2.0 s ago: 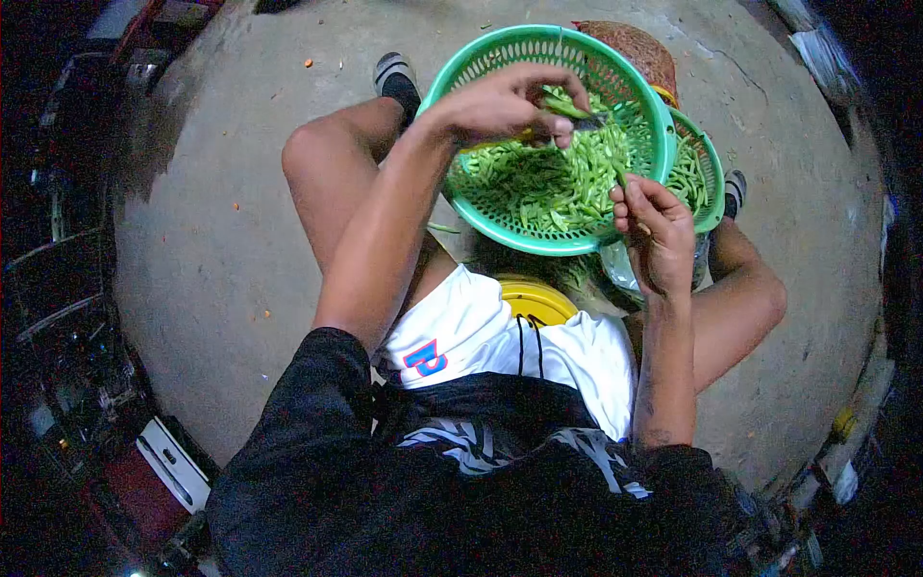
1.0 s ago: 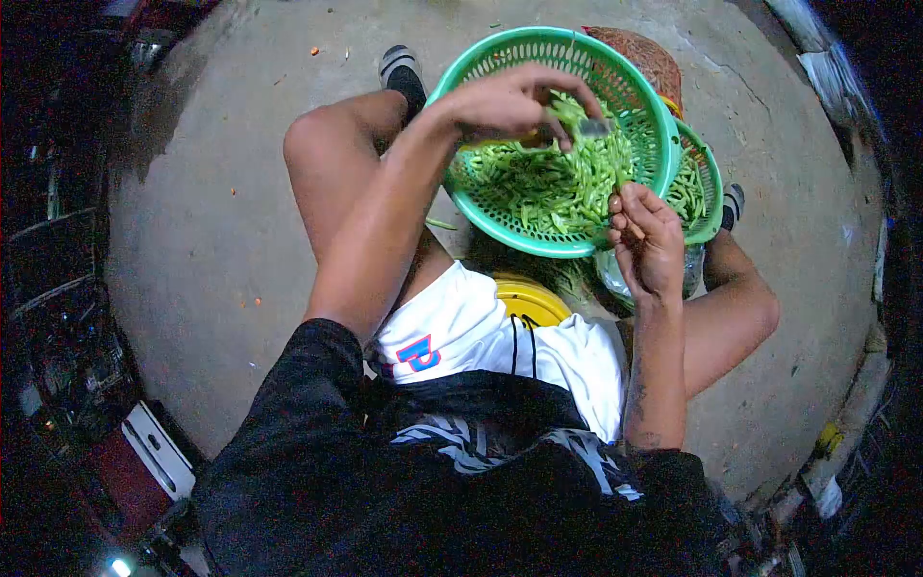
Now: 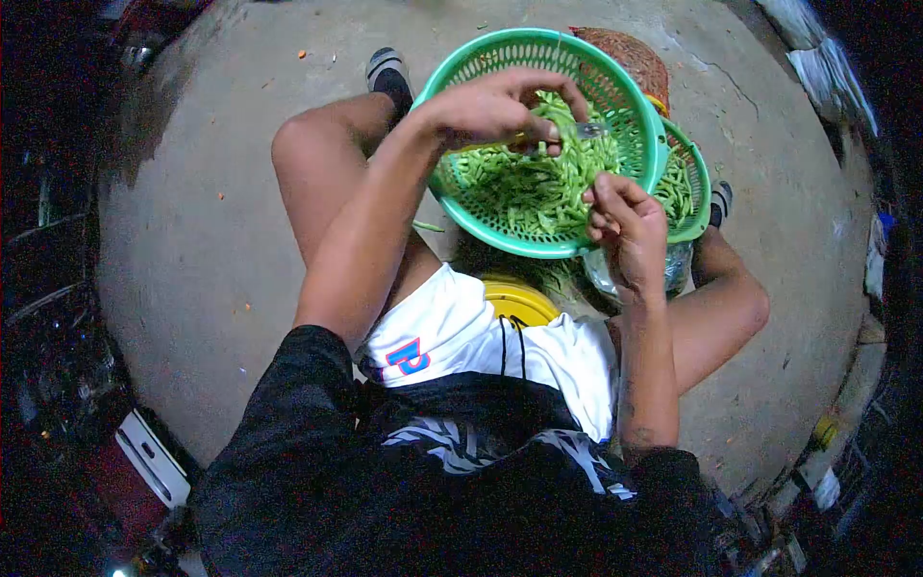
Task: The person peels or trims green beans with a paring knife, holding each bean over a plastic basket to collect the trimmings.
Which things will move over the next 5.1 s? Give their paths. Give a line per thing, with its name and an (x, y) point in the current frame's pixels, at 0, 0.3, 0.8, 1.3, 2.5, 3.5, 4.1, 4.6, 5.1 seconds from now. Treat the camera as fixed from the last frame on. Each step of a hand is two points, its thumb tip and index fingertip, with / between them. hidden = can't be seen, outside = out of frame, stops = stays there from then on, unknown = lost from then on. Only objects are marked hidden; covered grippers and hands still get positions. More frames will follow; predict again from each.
paring knife with yellow handle: (539, 137) (482, 132) (489, 123) (490, 123) (493, 120) (578, 125) (557, 143) (545, 149) (556, 153)
handful of green beans: hidden hidden hidden hidden (662, 196) (680, 161) (658, 180) (639, 182) (663, 188)
left hand: (557, 140)/(583, 124) (532, 140)/(565, 101) (535, 132)/(550, 105) (535, 132)/(550, 104) (540, 128)/(555, 98) (595, 133)/(610, 104) (585, 144)/(591, 121) (596, 142)/(604, 124) (580, 160)/(585, 128)
right hand: (603, 185)/(591, 181) (703, 120)/(706, 119) (663, 183)/(662, 168) (616, 175)/(628, 154) (664, 193)/(674, 182) (670, 145)/(662, 145) (648, 169)/(634, 164) (636, 175)/(619, 172) (634, 189)/(629, 186)

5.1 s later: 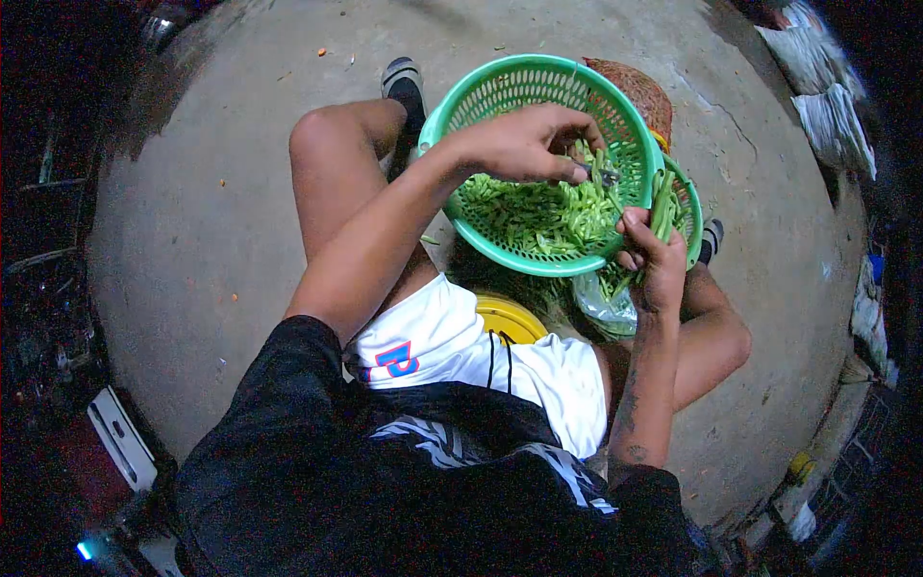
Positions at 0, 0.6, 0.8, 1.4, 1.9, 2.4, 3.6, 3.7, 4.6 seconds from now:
paring knife with yellow handle: (562, 175) (562, 177) (547, 138) (572, 176) (561, 162) (563, 167) (569, 166) (569, 163) (552, 149)
handful of green beans: (659, 216) (660, 217) (664, 218) (647, 210) (647, 210) (645, 209) (619, 204) (617, 201) (658, 226)
left hand: (585, 183)/(592, 154) (583, 184)/(602, 164) (568, 148)/(581, 129) (595, 191)/(605, 170) (592, 171)/(606, 147) (589, 178)/(601, 155) (590, 178)/(603, 159) (593, 175)/(607, 153) (577, 160)/(587, 138)
right hand: (632, 215)/(627, 212) (635, 215)/(630, 211) (638, 216)/(635, 211) (625, 206)/(620, 202) (624, 204)/(618, 205) (623, 203)/(618, 204) (600, 194)/(597, 193) (604, 195)/(597, 196) (632, 219)/(627, 219)

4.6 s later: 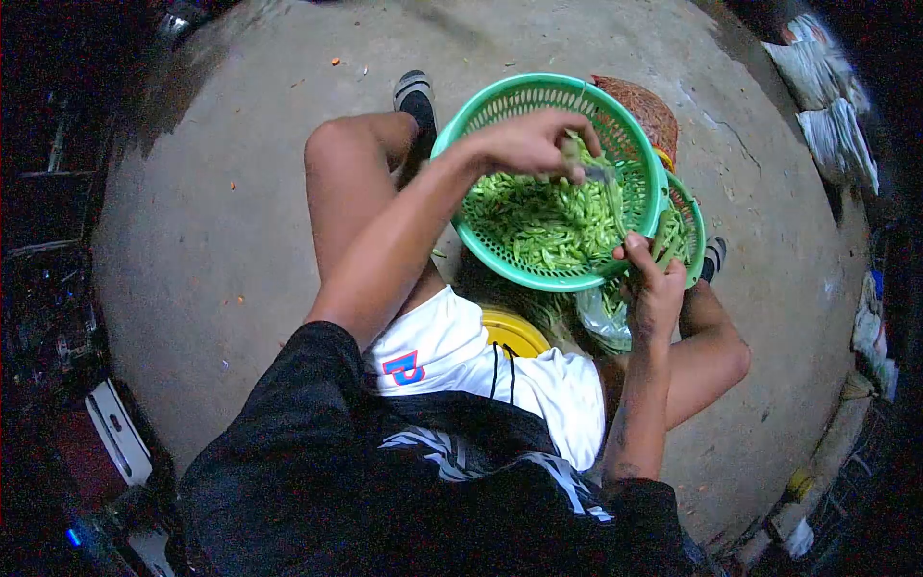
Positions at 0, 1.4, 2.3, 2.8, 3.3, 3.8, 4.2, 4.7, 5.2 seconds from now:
paring knife with yellow handle: (560, 169) (566, 174) (559, 165) (573, 193) (575, 195) (558, 169) (561, 176) (580, 212) (564, 187)
handful of green beans: (659, 245) (659, 238) (656, 241) (653, 233) (648, 232) (647, 229) (648, 229) (645, 230) (625, 245)
left hand: (583, 180)/(593, 159) (587, 190)/(600, 165) (586, 178)/(597, 159) (593, 202)/(609, 177) (593, 211)/(612, 189) (579, 184)/(600, 162) (583, 185)/(599, 166) (593, 226)/(615, 205) (587, 198)/(606, 180)
right hand: (635, 238)/(630, 237) (638, 228)/(631, 227) (641, 231)/(633, 233) (639, 225)/(631, 228) (638, 222)/(628, 223) (634, 230)/(627, 227) (635, 227)/(627, 230) (631, 231)/(623, 224) (632, 225)/(594, 219)

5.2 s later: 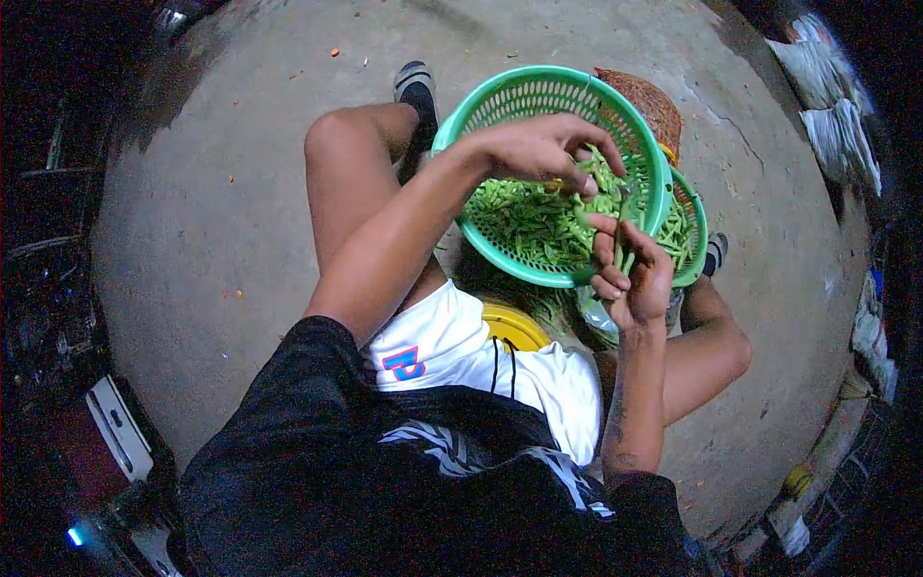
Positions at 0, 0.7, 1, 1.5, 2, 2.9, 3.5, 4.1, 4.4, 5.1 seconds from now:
paring knife with yellow handle: (568, 183) (556, 160) (569, 184) (561, 165) (560, 170) (562, 173) (574, 198) (566, 178) (575, 200) (567, 189)
left hand: (591, 195)/(611, 176) (581, 177)/(598, 159) (586, 192)/(608, 172) (582, 177)/(602, 160) (582, 186)/(606, 162) (588, 186)/(606, 168) (589, 204)/(610, 181) (585, 196)/(608, 175) (592, 215)/(611, 194) (588, 201)/(614, 187)
right hand: (636, 223)/(597, 216) (645, 233)/(627, 247) (642, 232)/(626, 247) (640, 230)/(623, 245) (636, 225)/(620, 238) (636, 222)/(619, 236) (631, 220)/(618, 231) (630, 223)/(614, 229) (627, 225)/(616, 228) (629, 215)/(589, 224)

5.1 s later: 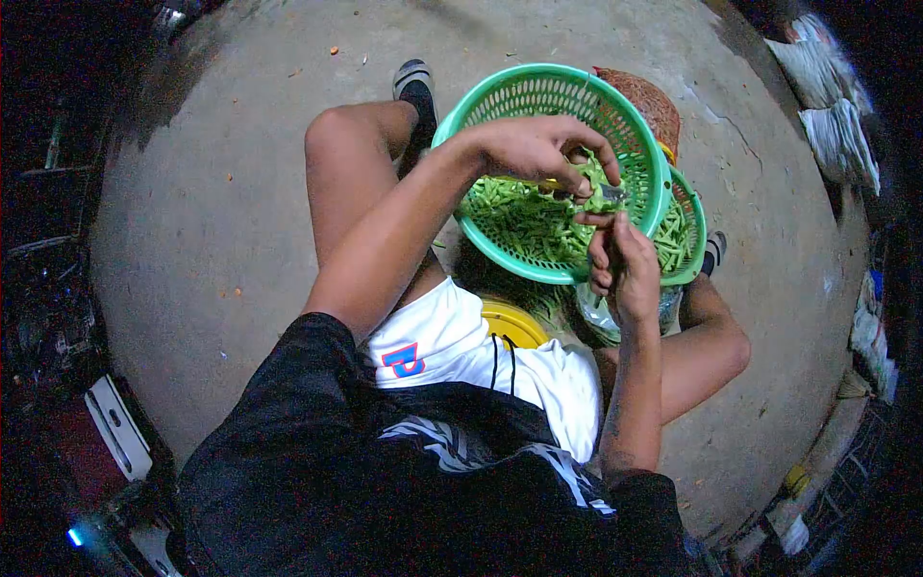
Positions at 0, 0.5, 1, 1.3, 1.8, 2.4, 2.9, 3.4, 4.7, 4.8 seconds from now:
paring knife with yellow handle: (565, 186) (568, 187) (560, 171) (553, 152) (572, 195) (560, 171) (564, 178) (562, 168) (565, 167) (561, 156)
handful of green beans: (614, 238) (616, 240) (615, 223) (619, 222) (618, 228) (617, 219) (618, 224) (619, 221) stops
left hand: (587, 198)/(613, 185) (588, 201)/(617, 188) (578, 185)/(597, 166) (576, 169)/(597, 145) (586, 206)/(610, 183) (581, 187)/(603, 164) (580, 192)/(604, 172) (582, 189)/(601, 168) (585, 185)/(606, 166) (582, 171)/(601, 152)
right hand: (627, 212)/(588, 221) (622, 219)/(598, 221) (614, 229)/(607, 227) (620, 230)/(612, 228) (614, 228)/(608, 223) (616, 225)/(609, 220) (627, 225)/(614, 225) (628, 223)/(613, 218) (625, 222)/(615, 209) (642, 219)/(624, 189)

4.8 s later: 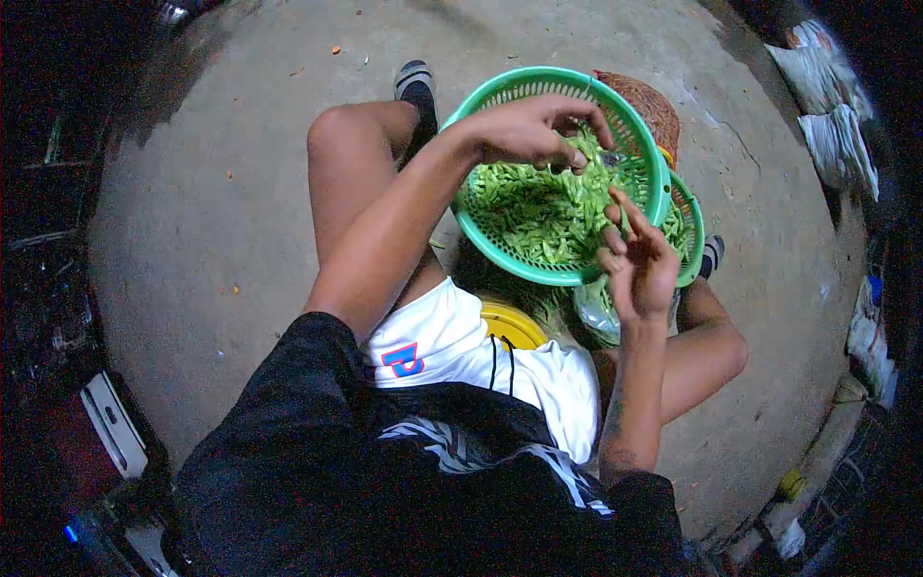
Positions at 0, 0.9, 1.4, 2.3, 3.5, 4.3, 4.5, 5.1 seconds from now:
paring knife with yellow handle: (562, 159) (561, 162) (549, 144) (574, 198) (560, 161) (573, 200) (562, 169) (508, 152)
left hand: (583, 174)/(602, 155) (583, 175)/(598, 159) (576, 163)/(595, 145) (590, 216)/(616, 201) (576, 184)/(601, 164) (587, 212)/(615, 196) (581, 180)/(605, 165) (539, 178)/(565, 154)
right hand: (641, 221)/(624, 192) (625, 222)/(600, 213) (628, 232)/(614, 225) (626, 226)/(612, 220) (628, 230)/(613, 227) (625, 224)/(611, 220) (628, 226)/(614, 222) (642, 207)/(644, 215)

